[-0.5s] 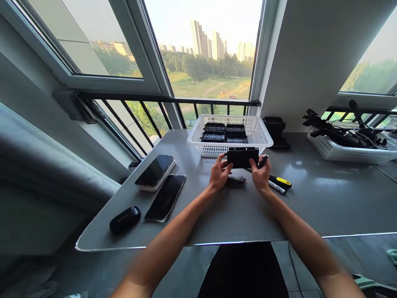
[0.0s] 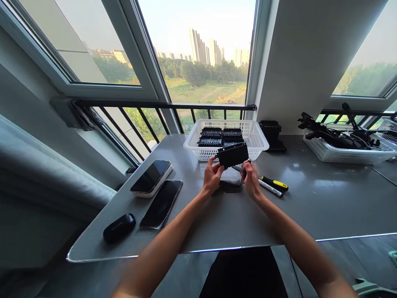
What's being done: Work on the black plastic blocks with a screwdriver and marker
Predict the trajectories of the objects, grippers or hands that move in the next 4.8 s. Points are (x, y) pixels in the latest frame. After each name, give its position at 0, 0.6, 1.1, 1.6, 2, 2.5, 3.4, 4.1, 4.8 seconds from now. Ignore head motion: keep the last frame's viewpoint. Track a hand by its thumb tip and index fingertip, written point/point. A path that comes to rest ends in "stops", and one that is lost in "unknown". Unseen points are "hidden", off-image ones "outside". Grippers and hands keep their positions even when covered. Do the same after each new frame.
black plastic block: (233, 155) (241, 160) (244, 163) (236, 157) (237, 158) (225, 153) (224, 151) (227, 154) (232, 162)
blue-handled tool: (244, 173) (237, 181) (238, 182) (243, 177) (246, 176) (239, 168) (235, 177) stops
left hand: (225, 165)/(220, 157) (230, 170)/(227, 160) (232, 173)/(230, 162) (226, 167)/(222, 158) (225, 167)/(222, 158) (218, 163)/(213, 155) (216, 162)/(210, 155) (218, 163)/(213, 156) (217, 163)/(223, 158)
right hand: (244, 163)/(243, 170) (234, 173)/(235, 180) (236, 172)/(237, 179) (243, 166)/(243, 175) (245, 167)/(246, 174) (238, 167)/(238, 168) (243, 169)/(236, 166) (247, 168)/(252, 152) (244, 165)/(244, 160)

